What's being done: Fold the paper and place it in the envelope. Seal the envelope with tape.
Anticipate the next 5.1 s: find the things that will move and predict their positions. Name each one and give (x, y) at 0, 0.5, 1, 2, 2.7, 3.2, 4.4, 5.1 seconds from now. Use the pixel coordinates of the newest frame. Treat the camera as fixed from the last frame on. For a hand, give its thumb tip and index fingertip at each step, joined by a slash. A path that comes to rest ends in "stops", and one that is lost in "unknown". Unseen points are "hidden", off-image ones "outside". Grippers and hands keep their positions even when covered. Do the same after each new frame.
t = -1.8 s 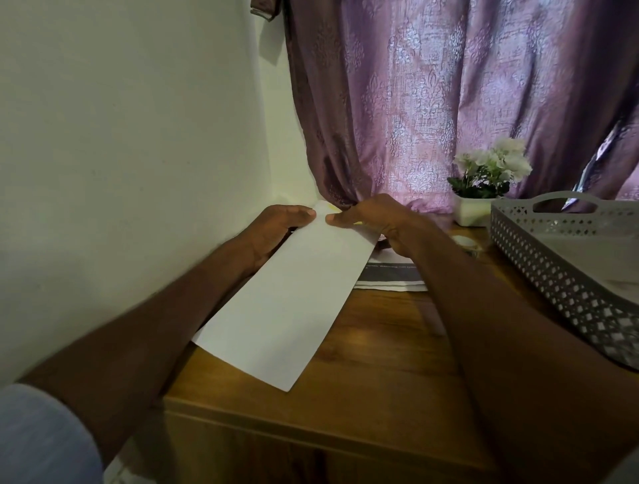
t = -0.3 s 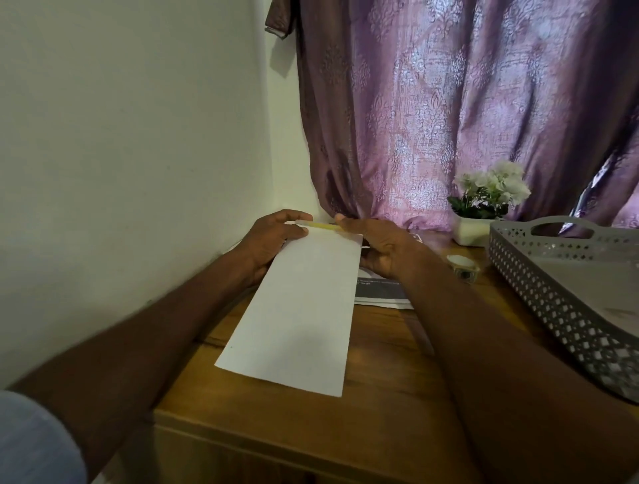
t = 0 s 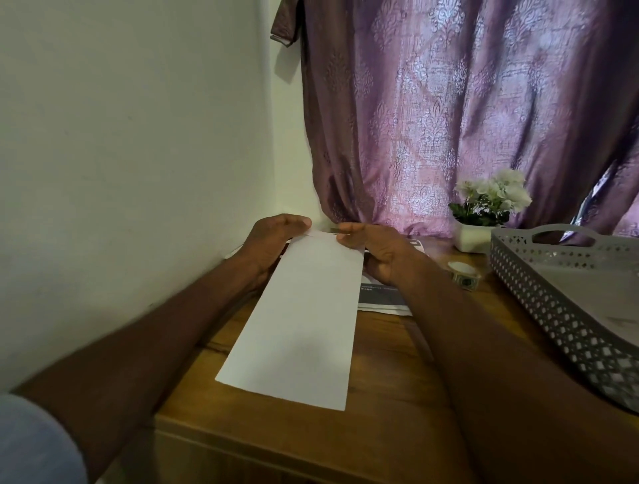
white envelope: (306, 307) (304, 311) (308, 309) (311, 304) (313, 299) (335, 274) (307, 351) (323, 346)
left hand: (308, 221)/(311, 224) (313, 225)/(308, 220) (312, 227)/(305, 219) (308, 222)/(304, 218) (308, 202)/(306, 210) (286, 187)/(283, 195) (218, 316)/(237, 304) (284, 338)/(282, 302)
right hand: (337, 245)/(336, 232) (326, 242)/(329, 233) (326, 236)/(329, 232) (332, 226)/(335, 224) (332, 201)/(325, 196) (317, 229)/(320, 234) (312, 350)/(323, 353) (351, 351)/(369, 319)

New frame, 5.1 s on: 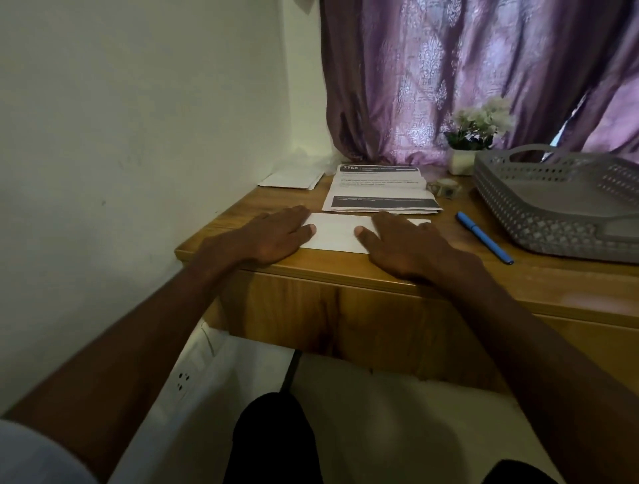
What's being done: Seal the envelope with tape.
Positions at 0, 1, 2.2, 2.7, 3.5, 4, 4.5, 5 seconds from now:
white envelope: (339, 234) (353, 237) stops
roll of printed stamp tape: (447, 188) (447, 188) hidden (412, 162) (386, 151) (391, 156) hidden hidden
small stamp sticker: hidden hidden hidden hidden hidden (371, 148) (376, 166) (383, 159)
left hand: (313, 226)/(309, 207) (342, 199)/(337, 191) (362, 165)/(368, 163) (375, 158)/(376, 161) (375, 140)/(380, 151) (372, 146)/(375, 149) (378, 161)/(376, 164) (380, 152)/(377, 156)
right hand: (359, 228)/(371, 215) (384, 207)/(380, 199) (429, 185)/(437, 173) (398, 165)/(411, 156) (390, 142)/(384, 153) (393, 163)/(389, 158) (418, 183)/(433, 177) (387, 161)/(386, 158)

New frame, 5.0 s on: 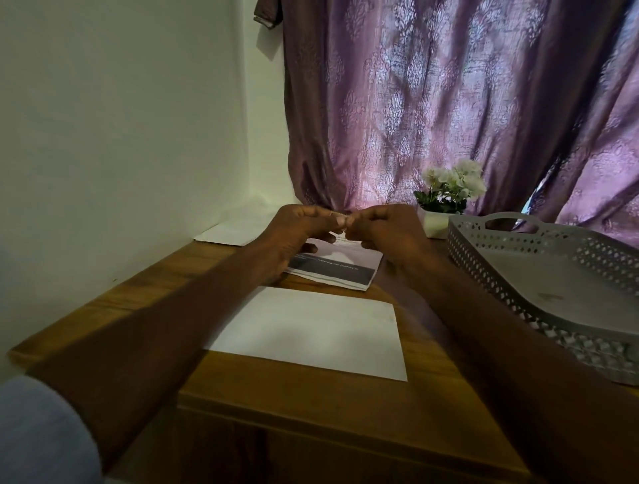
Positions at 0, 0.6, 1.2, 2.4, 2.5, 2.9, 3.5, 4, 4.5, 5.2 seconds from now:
small stamp sticker: (345, 222) (345, 222) (344, 215) (342, 217) (343, 218) (348, 218) (342, 218) (331, 203) (346, 226) (349, 241)
left hand: (341, 213)/(338, 216) (344, 213)/(338, 214) (342, 207)/(336, 220) (343, 211)/(332, 218) (343, 208)/(327, 221) (329, 204)/(332, 208) (336, 208)/(338, 211) (325, 194)/(326, 199) (342, 225)/(344, 218) (337, 234)/(337, 207)
right hand: (350, 225)/(348, 222) (346, 217)/(347, 223) (352, 208)/(347, 216) (343, 218)/(345, 219) (345, 215)/(347, 220) (353, 217)/(353, 219) (343, 215)/(346, 220) (350, 201)/(348, 213) (352, 224)/(347, 216) (352, 239)/(350, 235)

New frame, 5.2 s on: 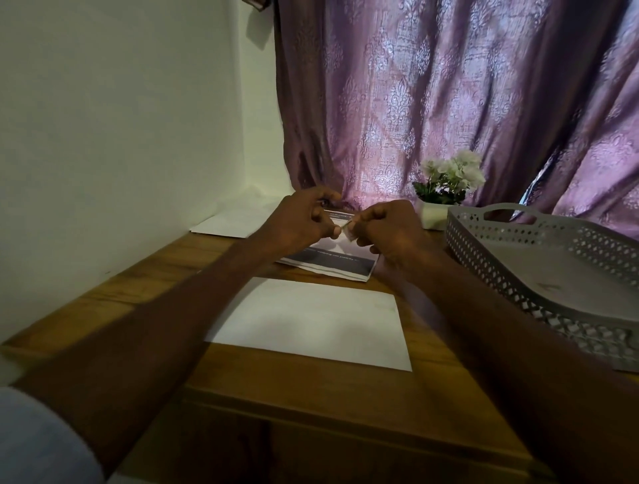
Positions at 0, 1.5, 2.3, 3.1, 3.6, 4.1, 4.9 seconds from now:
small stamp sticker: (348, 232) (381, 315) (395, 342) (395, 349) (398, 347) (392, 350) (396, 353)
left hand: (337, 225)/(337, 198) (373, 313)/(375, 293) (378, 312)/(378, 295) (377, 312)/(378, 296) (377, 312)/(378, 296) (390, 316)/(378, 301) (391, 335)/(376, 301)
right hand: (352, 230)/(350, 226) (380, 305)/(378, 315) (388, 352)/(396, 348) (385, 353)/(391, 356) (387, 354)/(389, 350) (380, 357)/(397, 319) (384, 374)/(397, 334)

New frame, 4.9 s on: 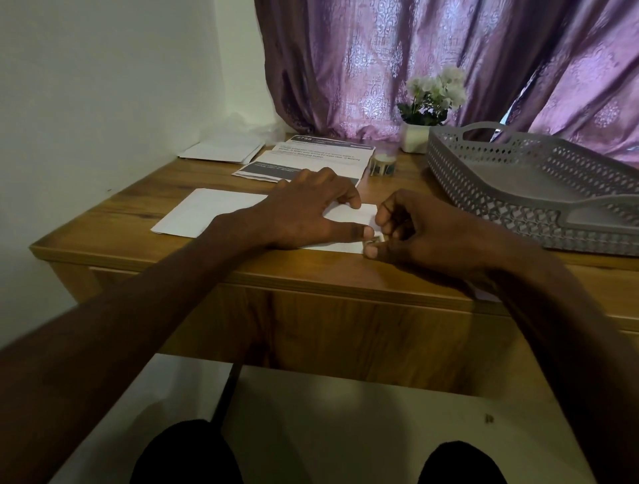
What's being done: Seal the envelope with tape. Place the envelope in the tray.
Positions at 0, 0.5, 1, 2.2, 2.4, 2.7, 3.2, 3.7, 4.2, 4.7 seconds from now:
white envelope: (270, 218) (270, 218) (270, 218) (279, 221) (277, 220) (276, 215) (297, 141) outside (529, 150) (500, 189)
small stamp sticker: (373, 244) (373, 245) hidden hidden hidden hidden (380, 231) (480, 125) hidden hidden
left hand: (370, 230)/(359, 209) (368, 226)/(359, 210) (366, 224)/(357, 207) (202, 198)/(164, 206) (198, 202)/(158, 204) (190, 195)/(170, 173) (186, 102)/(175, 96) outside (477, 81)/(452, 85) (458, 120)/(440, 136)
right hand: (363, 257)/(374, 230) (383, 226)/(380, 218) (356, 246)/(377, 227) (364, 213)/(378, 214) (362, 216)/(377, 215) (360, 202)/(375, 218) (330, 105)/(342, 109) outside (571, 163)/(572, 160) (513, 200)/(509, 181)

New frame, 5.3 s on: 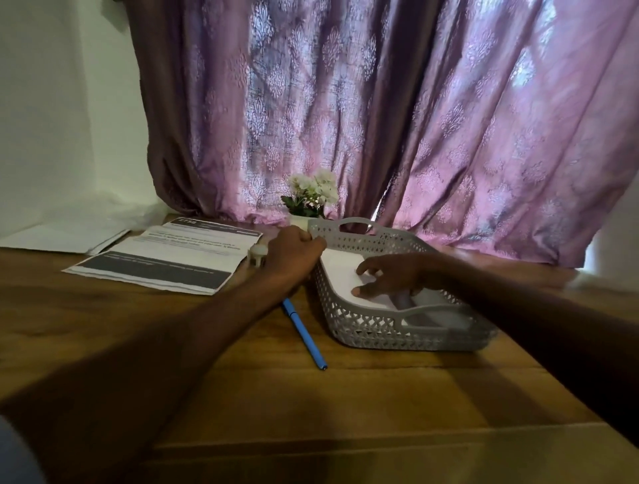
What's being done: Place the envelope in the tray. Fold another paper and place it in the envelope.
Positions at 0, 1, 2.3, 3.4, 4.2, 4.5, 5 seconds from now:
printed paper sheet: (178, 252) (178, 252) (183, 251) (160, 236) (158, 253) (156, 259) (156, 262)
left hand: (319, 241)/(313, 250) (153, 237)/(131, 238) (161, 210)/(156, 220) (117, 199)/(136, 199) (109, 187)/(119, 199) (108, 203)/(113, 193) (105, 201)/(104, 181)
right hand: (349, 290)/(356, 268) (235, 255)/(243, 235) (198, 259)/(212, 256) (215, 208)/(218, 213) (228, 210)/(227, 221) (239, 227)/(226, 211) (216, 213)/(234, 205)

